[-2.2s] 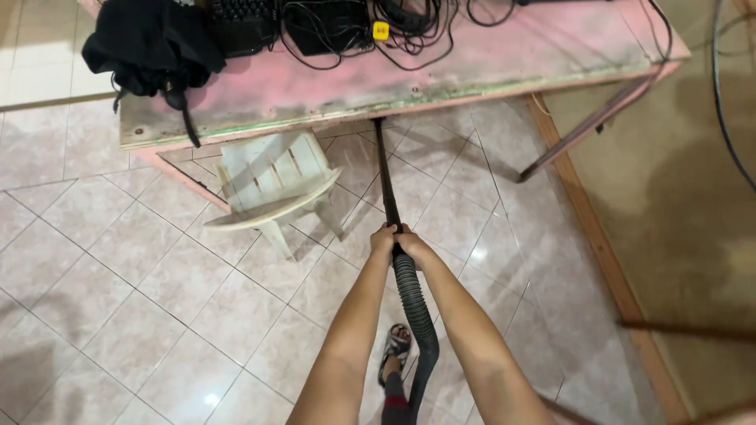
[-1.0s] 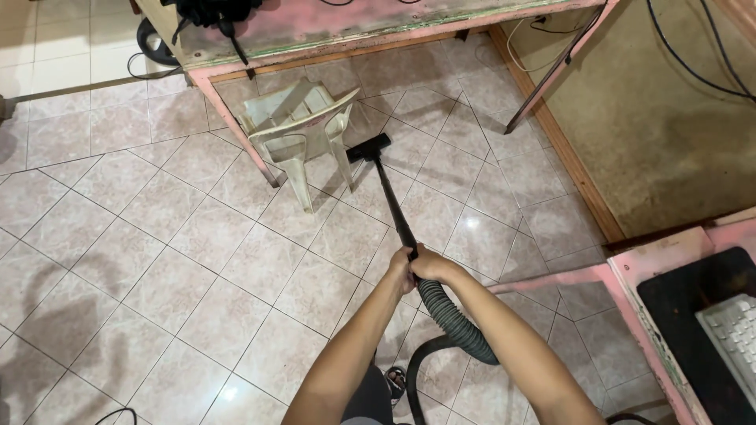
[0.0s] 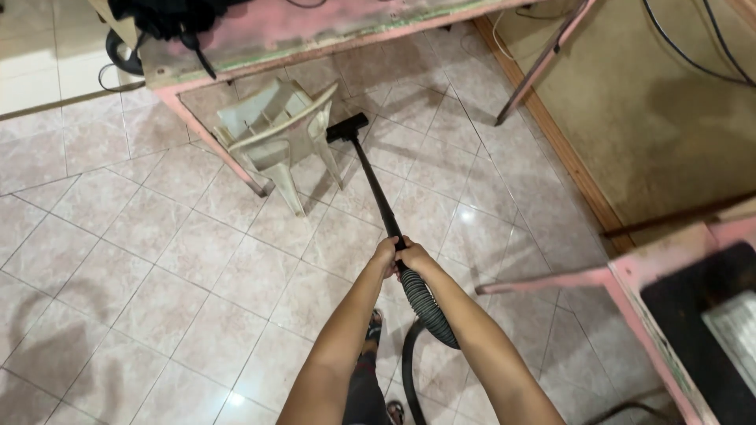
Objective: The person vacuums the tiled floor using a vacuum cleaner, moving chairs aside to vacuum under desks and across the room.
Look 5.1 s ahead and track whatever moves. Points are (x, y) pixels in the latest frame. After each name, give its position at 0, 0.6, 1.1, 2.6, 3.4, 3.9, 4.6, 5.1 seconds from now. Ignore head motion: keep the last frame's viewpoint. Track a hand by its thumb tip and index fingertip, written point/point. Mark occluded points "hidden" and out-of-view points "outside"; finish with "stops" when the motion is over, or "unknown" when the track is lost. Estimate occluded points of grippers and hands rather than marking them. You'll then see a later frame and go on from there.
black vacuum wand with hose: (386, 213) (414, 278) (404, 188) (464, 92) (471, 103) (469, 152) (451, 253) (376, 265)
white plastic chair: (283, 137) (283, 137) (283, 137) (350, 91) (412, 74) stops
left hand: (395, 236)/(405, 243) (423, 307)/(425, 313) (409, 215)/(405, 224) (394, 89)/(391, 83) (468, 117)/(454, 107) (472, 175)/(469, 175) (465, 272)/(463, 283) (403, 275)/(408, 284)
right hand: (398, 257)/(398, 235) (422, 327)/(419, 314) (400, 227)/(398, 221) (457, 114)/(457, 119) (462, 137)/(461, 142) (455, 183)/(454, 187) (447, 291)/(449, 299) (396, 301)/(396, 310)

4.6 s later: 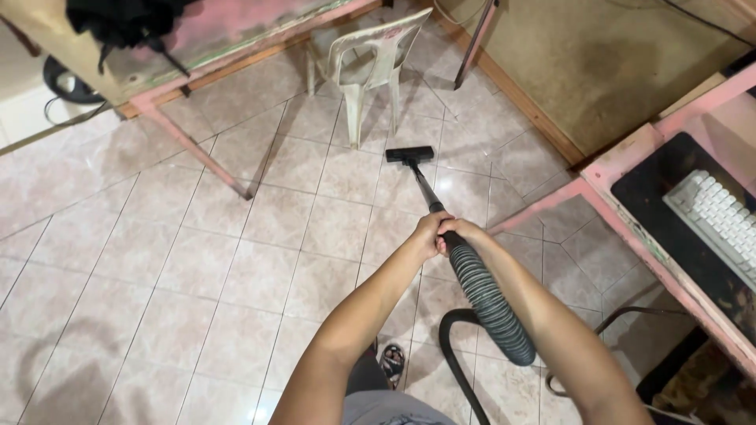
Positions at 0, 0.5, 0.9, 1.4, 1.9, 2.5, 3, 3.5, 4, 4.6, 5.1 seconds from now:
black vacuum wand with hose: (432, 201) (370, 226) (339, 199) (293, 128) (259, 100) (276, 141) (298, 197) (264, 159) (231, 124) (264, 156) (309, 214)
left hand: (448, 214)/(448, 224) (396, 231)/(402, 237) (362, 203)/(365, 210) (307, 139)/(308, 139) (267, 105)/(260, 107) (292, 153)/(285, 154) (317, 209)/(316, 205) (277, 170)/(277, 168) (240, 128)/(240, 127) (282, 166)/(281, 164) (331, 228)/(333, 225)
right hand: (436, 233)/(439, 239) (394, 251)/(397, 259) (360, 222)/(366, 233) (309, 149)/(305, 142) (264, 111)/(262, 104) (290, 156)/(284, 152) (316, 218)/(312, 218) (273, 174)/(269, 169) (237, 134)/(236, 129) (283, 170)/(280, 165) (336, 236)/(328, 230)

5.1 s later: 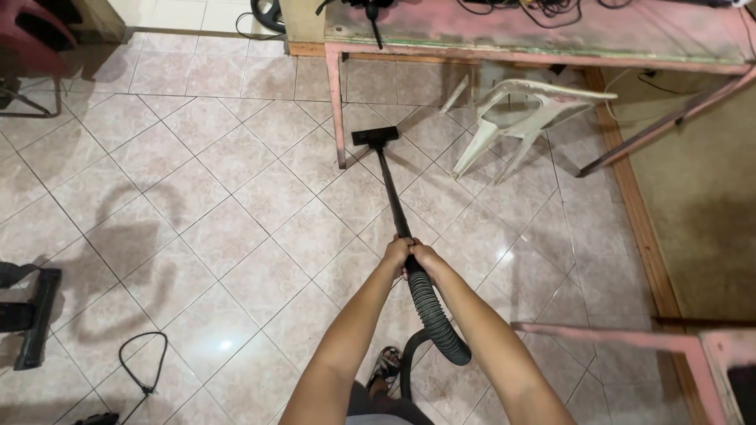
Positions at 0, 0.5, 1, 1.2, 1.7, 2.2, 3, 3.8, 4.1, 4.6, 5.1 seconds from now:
black vacuum wand with hose: (398, 215) (373, 281) (392, 247) (399, 234) (386, 267) (332, 330) (393, 308) (326, 378) (333, 385) (418, 354) (392, 361)
left hand: (410, 239)/(412, 237) (378, 317)/(377, 320) (396, 276)/(391, 277) (405, 258)/(406, 254) (387, 299)/(387, 289) (323, 377)/(326, 368) (387, 342)/(392, 329) outside/(305, 404) outside/(310, 424) (407, 384)/(409, 379) (381, 388)/(386, 389)
right hand: (409, 248)/(405, 238) (375, 321)/(362, 328) (394, 277)/(385, 280) (402, 263)/(399, 260) (381, 304)/(391, 289) (317, 369)/(309, 367) (380, 342)/(385, 328) (300, 417)/(287, 414) (310, 423)/(297, 418) (394, 390)/(396, 378) (374, 390)/(375, 380)

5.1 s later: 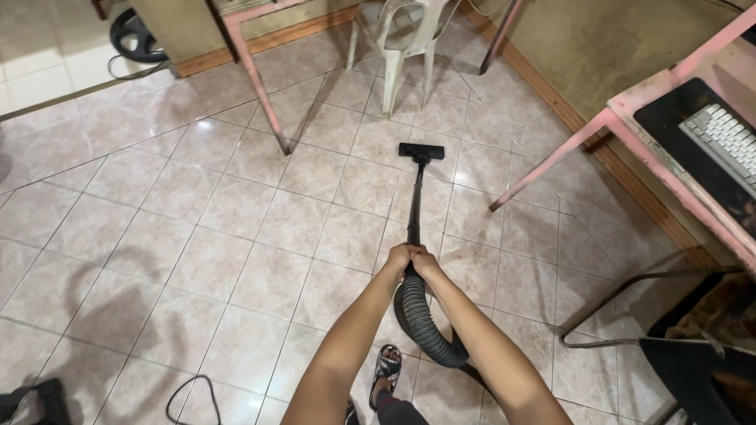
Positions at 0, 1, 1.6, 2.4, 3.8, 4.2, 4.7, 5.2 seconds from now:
black vacuum wand with hose: (413, 224) (303, 303) (298, 252) (262, 192) (195, 46) (173, 33) (185, 69) (175, 93)
left hand: (416, 248)/(420, 249) (304, 328)/(314, 322) (312, 277)/(321, 270) (279, 209)/(283, 213) (209, 58)/(212, 64) (184, 45)/(190, 51) (202, 87)/(208, 91) (190, 108)/(199, 113)
right hand: (411, 250)/(408, 247) (299, 342)/(311, 321) (308, 290)/(317, 274) (277, 216)/(273, 215) (211, 66)/(208, 66) (184, 55)/(186, 57) (194, 86)/(194, 86) (185, 113)/(186, 114)

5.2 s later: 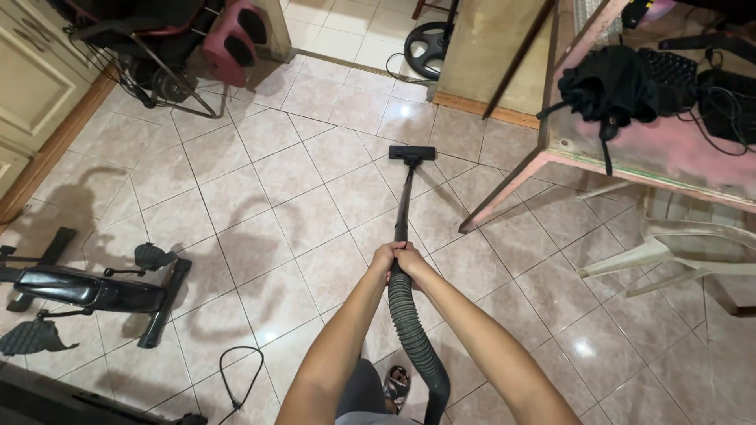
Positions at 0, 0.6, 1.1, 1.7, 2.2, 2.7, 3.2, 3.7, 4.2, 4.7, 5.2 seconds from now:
black vacuum wand with hose: (402, 222) (398, 151) (400, 121) (387, 167) (363, 207) (362, 162) (358, 117) (344, 108) (333, 161) (323, 175) (314, 123)
left hand: (402, 240)/(406, 249) (400, 171)/(403, 180) (404, 143)/(400, 141) (391, 188)/(386, 183) (368, 226)/(369, 220) (365, 181)/(360, 178) (361, 136)/(357, 135) (346, 124)/(341, 123) (337, 182)/(332, 178) (327, 196)/(326, 193) (316, 139)/(313, 138)
right hand: (394, 249)/(395, 245) (394, 176)/(394, 173) (403, 146)/(402, 143) (390, 190)/(386, 188) (366, 232)/(364, 230) (365, 185)/(362, 185) (363, 142)/(368, 140) (346, 129)/(344, 128) (337, 185)/(334, 186) (322, 196)/(320, 197) (315, 143)/(314, 143)

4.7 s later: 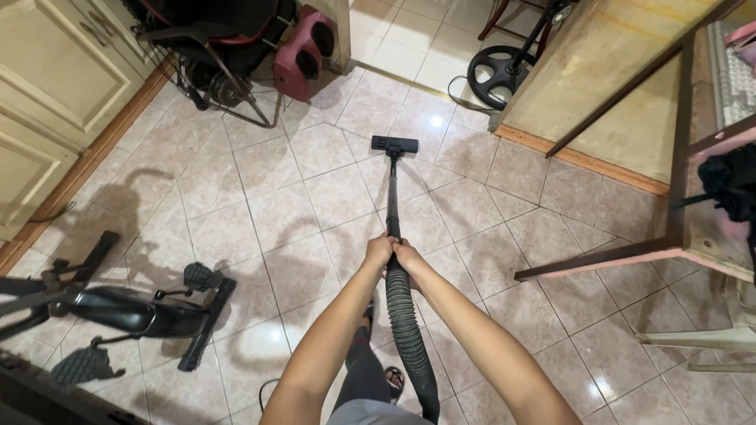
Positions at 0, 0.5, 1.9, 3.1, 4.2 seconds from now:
black vacuum wand with hose: (392, 217) (384, 159) (371, 196) (360, 112) (349, 180)
left hand: (394, 239)/(390, 232) (386, 177)/(380, 172) (374, 216)/(378, 218) (363, 127)/(366, 130) (359, 201)/(363, 197)
right hand: (394, 244)/(390, 243) (385, 181)/(382, 180) (374, 220)/(369, 223) (364, 130)/(359, 136) (358, 209)/(359, 202)

